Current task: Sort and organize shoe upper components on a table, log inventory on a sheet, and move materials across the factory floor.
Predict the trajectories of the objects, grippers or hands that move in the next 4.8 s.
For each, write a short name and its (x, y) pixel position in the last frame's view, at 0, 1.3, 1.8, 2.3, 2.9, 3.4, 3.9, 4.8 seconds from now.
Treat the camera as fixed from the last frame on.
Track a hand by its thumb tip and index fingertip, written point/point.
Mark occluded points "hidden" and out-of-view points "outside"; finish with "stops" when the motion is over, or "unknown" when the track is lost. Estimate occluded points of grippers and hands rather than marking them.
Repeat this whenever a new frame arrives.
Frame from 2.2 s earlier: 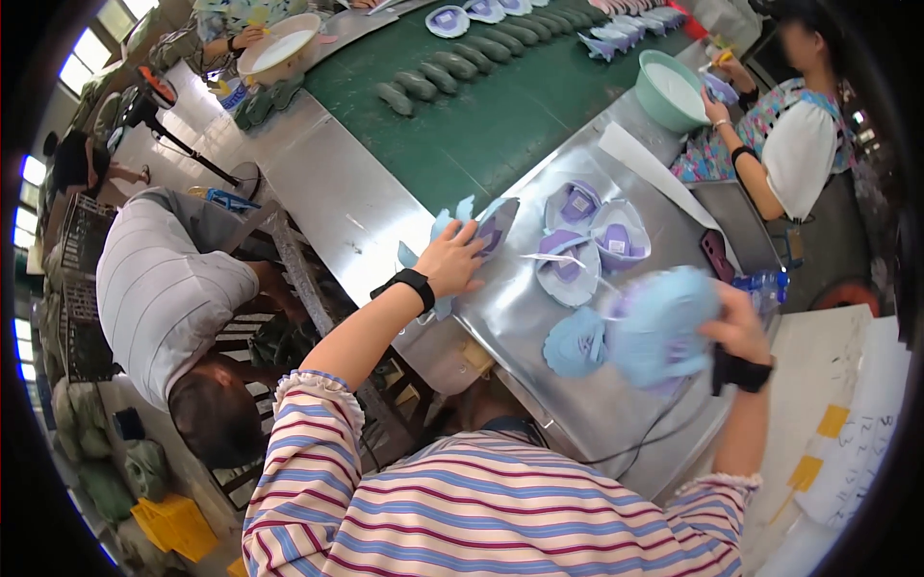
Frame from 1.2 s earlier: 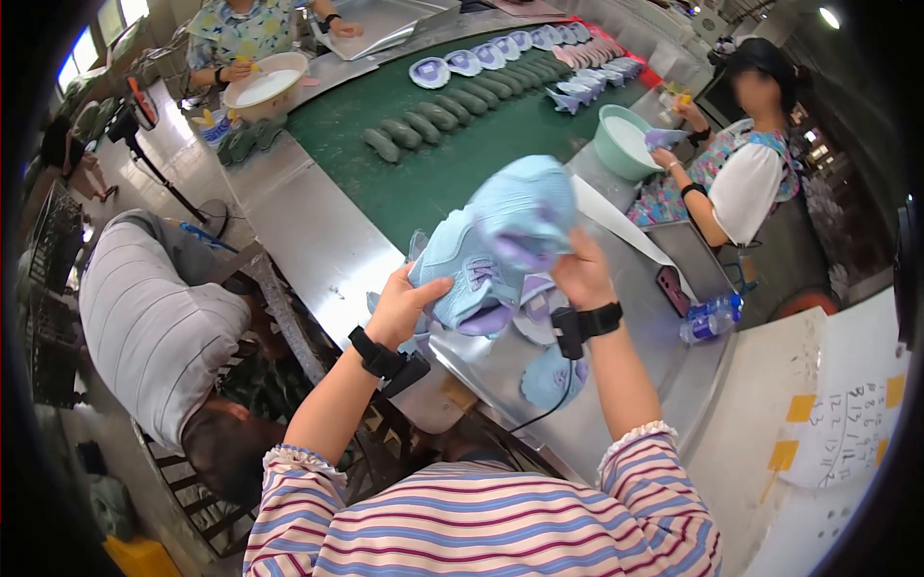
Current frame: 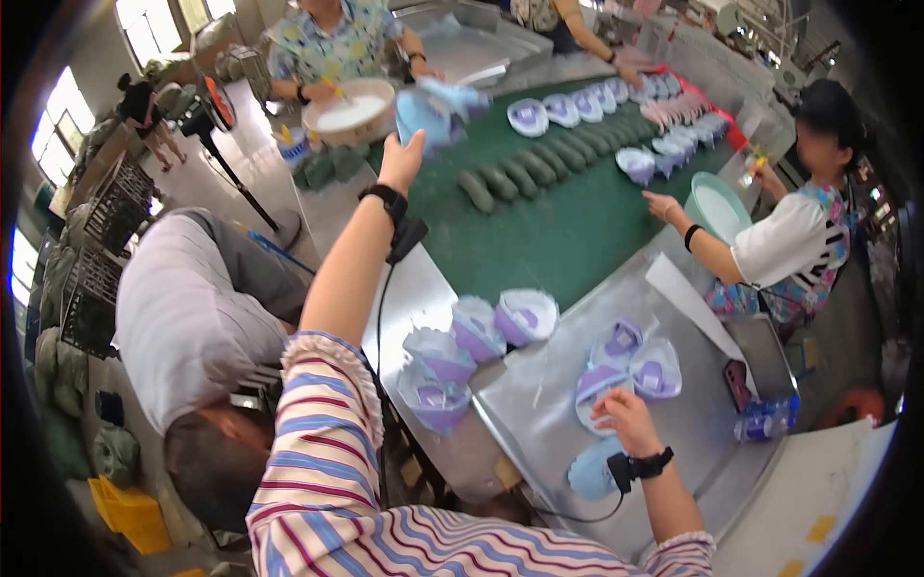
bundle of blue and purple shoe uppers: (469, 343) (469, 343) (448, 355) (486, 371) (529, 436) (543, 410) (565, 341) (623, 426)
blue and purple shoe upper: hidden hidden hidden hidden (554, 490) (548, 457) (628, 418) (697, 420)
blue and purple shoe upper: (621, 340) (553, 348) (659, 352) stops
white tie strip: (598, 396) (598, 396) (598, 396) (340, 328) (465, 455) (554, 521) hidden hidden
left hand: (423, 132)/(409, 138) (457, 391)/(500, 335) (424, 401)/(472, 368) (450, 360)/(444, 328) (472, 425)/(495, 382) (524, 437)/(537, 399) (547, 378)/(563, 343) (532, 448)/(542, 446)
right hand: (608, 403)/(606, 403) (588, 367)/(564, 343) (582, 386)/(580, 377) (556, 394)/(568, 359) (578, 475)/(604, 478) (573, 441)/(579, 427) (650, 426)/(659, 413) (642, 424)/(636, 408)

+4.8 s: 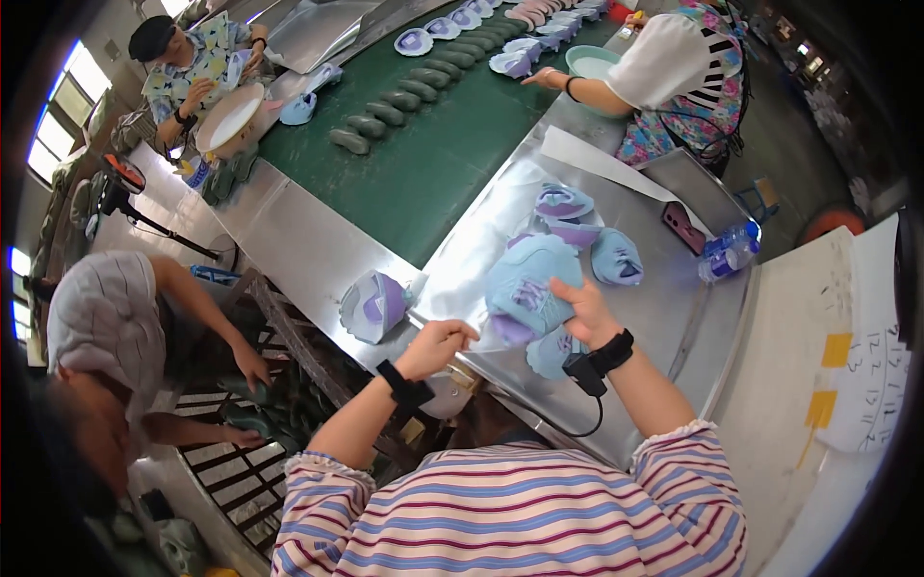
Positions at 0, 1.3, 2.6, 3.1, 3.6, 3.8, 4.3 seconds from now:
bundle of blue and purple shoe uppers: (531, 286) (594, 279) (598, 262) stops
blue and purple shoe upper with label: hidden hidden hidden outside outside (669, 573) outside
left hand: (461, 341)/(473, 337) (480, 275)/(466, 269) outside/(378, 552) outside/(544, 576) (638, 573)/(678, 568) (636, 561)/(672, 556) (680, 561)/(682, 556)
right hand: (554, 279)/(546, 267) (618, 291)/(614, 276) (495, 562)/(498, 554) outside outside outside outside

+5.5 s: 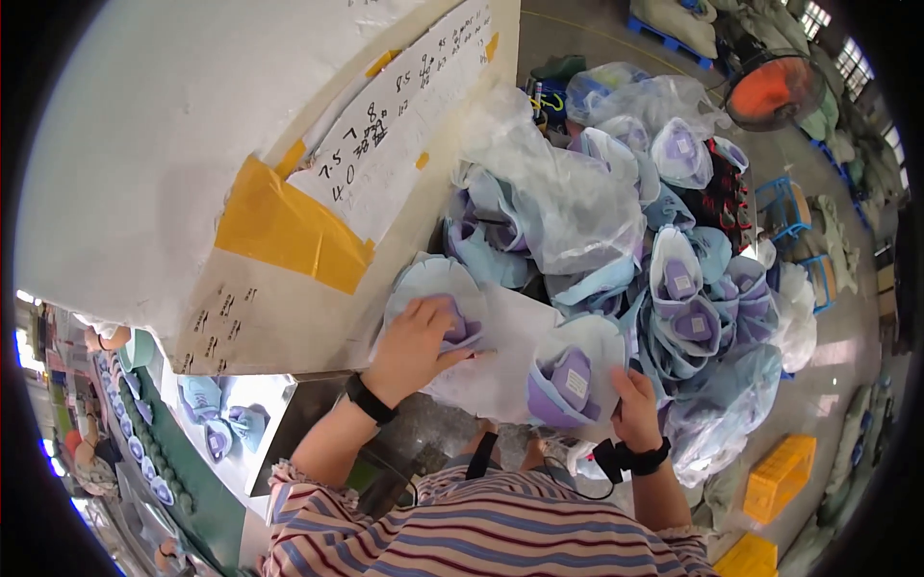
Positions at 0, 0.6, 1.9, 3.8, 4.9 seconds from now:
white tie strip: hidden hidden hidden (687, 546) (724, 523)
blue and purple shoe upper with label: (437, 300) (440, 325) stops
clear empty plastic bag: (560, 195) (560, 195) (560, 195) (756, 327) (736, 490)
left hand: (456, 345)/(452, 321) (455, 240)/(457, 237) (538, 209)/(574, 168) (744, 270)/(749, 228) (726, 506)/(736, 477)
right hand: (617, 368)/(604, 374) (617, 367)/(596, 366) (586, 375)/(573, 380) (720, 528)/(717, 523) (720, 500)/(726, 485)

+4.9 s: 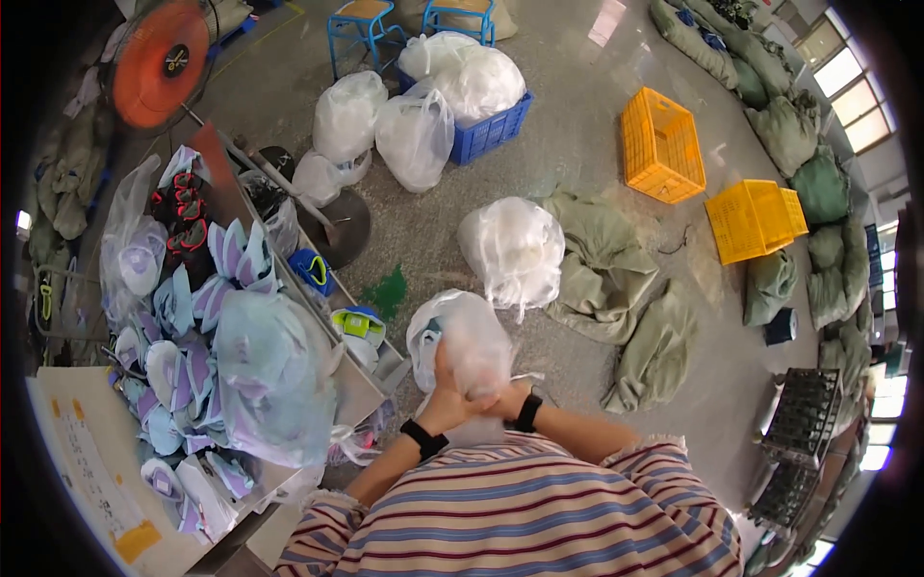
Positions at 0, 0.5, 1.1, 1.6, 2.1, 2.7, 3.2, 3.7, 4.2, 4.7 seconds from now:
white tie strip: (531, 376) (556, 261) (567, 182) hidden hidden hidden hidden hidden hidden hidden
clear empty plastic bag: (474, 353) (561, 276) (566, 316) (577, 282) (489, 249) hidden hidden hidden hidden hidden
stuffed white plastic bag: (513, 252) (513, 252) (513, 252) (513, 252) (477, 220) (522, 191) (518, 162) (518, 162) hidden hidden
left hand: (475, 387)/(454, 345) (567, 293)/(566, 293) (551, 319)/(540, 322) (565, 272)/(553, 273) (500, 227)/(481, 232) (544, 205)/(530, 200) (523, 287)/(515, 286) (489, 312)/(483, 315) (473, 458)/(466, 460) unknown
right hand: (471, 381)/(465, 356) (568, 291)/(564, 274) (575, 218)/(557, 200) (517, 216)/(508, 221) (557, 203)/(555, 208) (511, 123)/(508, 126) (500, 146)/(492, 154) (406, 65)/(407, 65) (268, 197)/(265, 205) outside

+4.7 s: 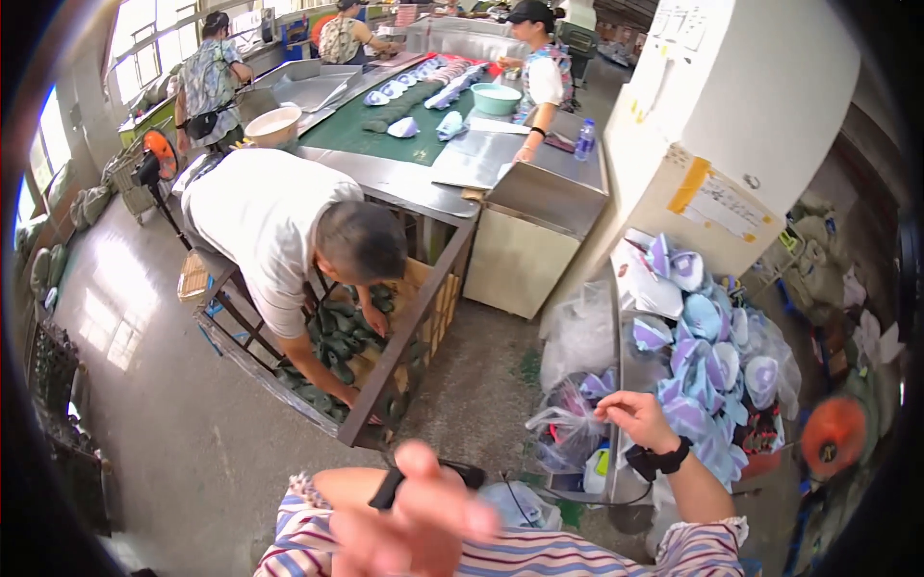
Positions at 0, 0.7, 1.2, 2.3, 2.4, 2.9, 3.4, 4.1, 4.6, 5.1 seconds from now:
red pen: hidden (647, 259) (643, 265) (680, 261) (715, 250) (674, 268) stops
left hand: outside (647, 218)/(642, 179) unknown
right hand: (613, 412)/(604, 407) (642, 314)/(640, 313) (648, 292)/(652, 298) (676, 278)/(668, 283) (711, 280)/(700, 287) (652, 281)/(649, 274) (653, 282)/(652, 279) (650, 290)/(653, 290) stops

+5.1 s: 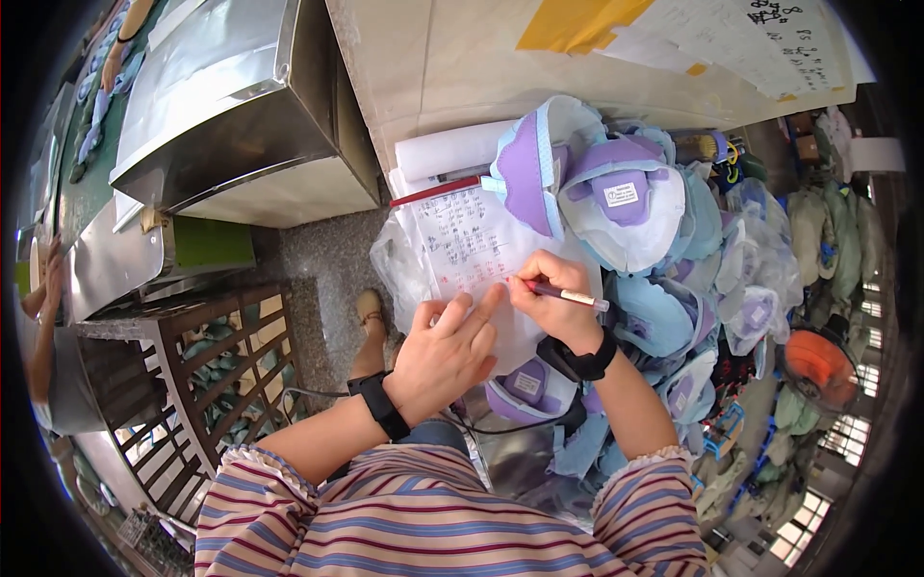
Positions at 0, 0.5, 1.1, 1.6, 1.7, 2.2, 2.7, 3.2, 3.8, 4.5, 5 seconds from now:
red pen: (559, 293) (563, 292) (576, 282) (568, 332) (571, 339) (558, 357) (503, 271) (485, 173) hidden hidden hidden
left hand: (486, 359)/(483, 330) (488, 363)/(478, 338) (486, 356)/(481, 333) (467, 361)/(471, 341) (467, 364)/(472, 345) (468, 380)/(474, 361) (454, 276)/(451, 271) (449, 192)/(444, 179) (330, 460)/(327, 448) (350, 537)/(346, 533) (349, 539)/(347, 535)
right hand: (513, 279)/(530, 283) (517, 279)/(532, 283) (527, 273)/(541, 282) (519, 342)/(522, 345) (515, 351)/(519, 350) (494, 378)/(510, 365) (528, 400)/(529, 376) (474, 477)/(464, 458) (318, 492)/(315, 487) (273, 456)/(275, 447) (236, 439)/(236, 430)

